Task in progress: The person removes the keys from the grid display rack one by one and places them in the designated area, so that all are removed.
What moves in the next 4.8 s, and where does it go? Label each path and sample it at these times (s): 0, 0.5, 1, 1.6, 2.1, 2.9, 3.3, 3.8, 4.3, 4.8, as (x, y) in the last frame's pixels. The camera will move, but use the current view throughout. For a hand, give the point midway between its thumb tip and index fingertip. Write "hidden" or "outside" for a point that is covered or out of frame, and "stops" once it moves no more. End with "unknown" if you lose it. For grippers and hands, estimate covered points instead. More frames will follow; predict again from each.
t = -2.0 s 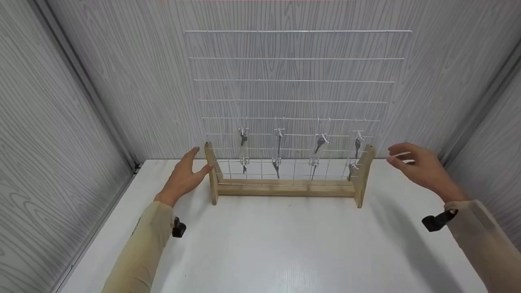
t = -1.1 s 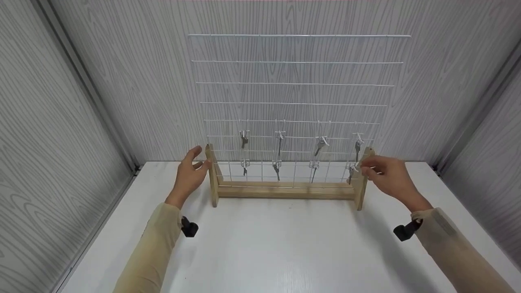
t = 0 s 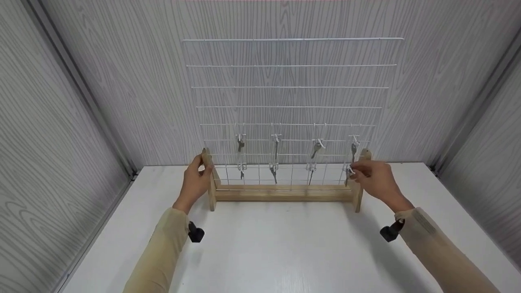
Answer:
silver key with ring: (348, 176) (348, 177) (353, 178) (352, 182) (333, 186) (301, 188) (287, 197) (273, 208) (266, 214) (261, 225)
right hand: (349, 166) (349, 165) (351, 167) (352, 172) (333, 175) (298, 178) (284, 186) (273, 196) (268, 203) (262, 213)

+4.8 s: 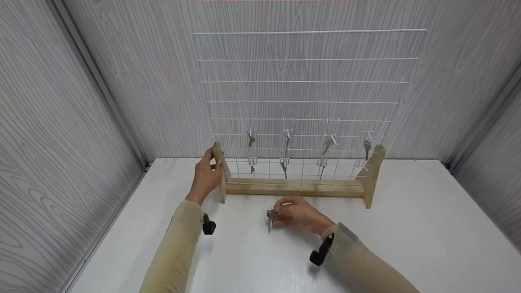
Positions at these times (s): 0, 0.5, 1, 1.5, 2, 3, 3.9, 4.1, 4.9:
right hand: (271, 207) (268, 210) (267, 212) (266, 213) (266, 212) (288, 196) (321, 170) (324, 165) (322, 161)

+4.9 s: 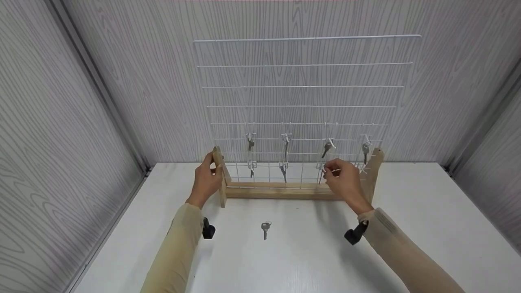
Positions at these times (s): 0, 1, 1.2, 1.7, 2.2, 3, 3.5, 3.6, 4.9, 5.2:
silver key with ring: (322, 175) (326, 180) (326, 181) (319, 184) (309, 191) (294, 203) (282, 213) (282, 215) (275, 230) (274, 229)
right hand: (321, 165) (324, 168) (324, 169) (317, 173) (307, 179) (293, 189) (283, 200) (282, 201) (272, 216) (272, 216)

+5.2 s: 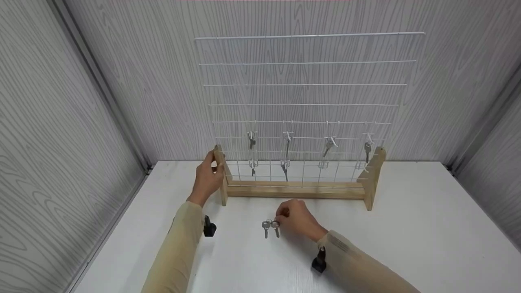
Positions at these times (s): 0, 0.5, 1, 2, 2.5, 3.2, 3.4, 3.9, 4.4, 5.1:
silver key with ring: (285, 171) (285, 171) (285, 171) (285, 171) (285, 171) (284, 172) (285, 172) (285, 173) (284, 178) (289, 188)
right hand: (274, 214) (275, 212) (279, 192) (284, 167) (282, 161) (283, 161) (283, 162) (284, 164) (283, 166) (289, 176)

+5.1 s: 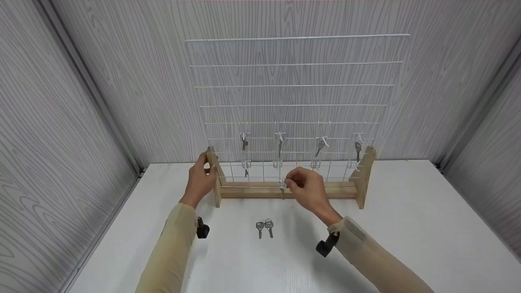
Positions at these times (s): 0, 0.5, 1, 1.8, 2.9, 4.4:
silver key with ring: (282, 189) (283, 198) (280, 208) (277, 224) stops
right hand: (282, 177) (283, 186) (281, 197) (277, 211) (277, 214) (263, 188)

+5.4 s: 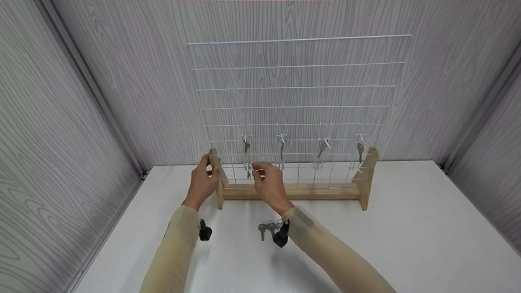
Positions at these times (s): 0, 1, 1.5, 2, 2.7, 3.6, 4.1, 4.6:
small dark key with ring: (248, 175) (250, 174) (251, 176) (250, 178) (256, 187) (278, 195) (284, 204) (288, 217)
right hand: (249, 164) (246, 163) (247, 165) (248, 168) (254, 175) (275, 183) (282, 191) (285, 204)

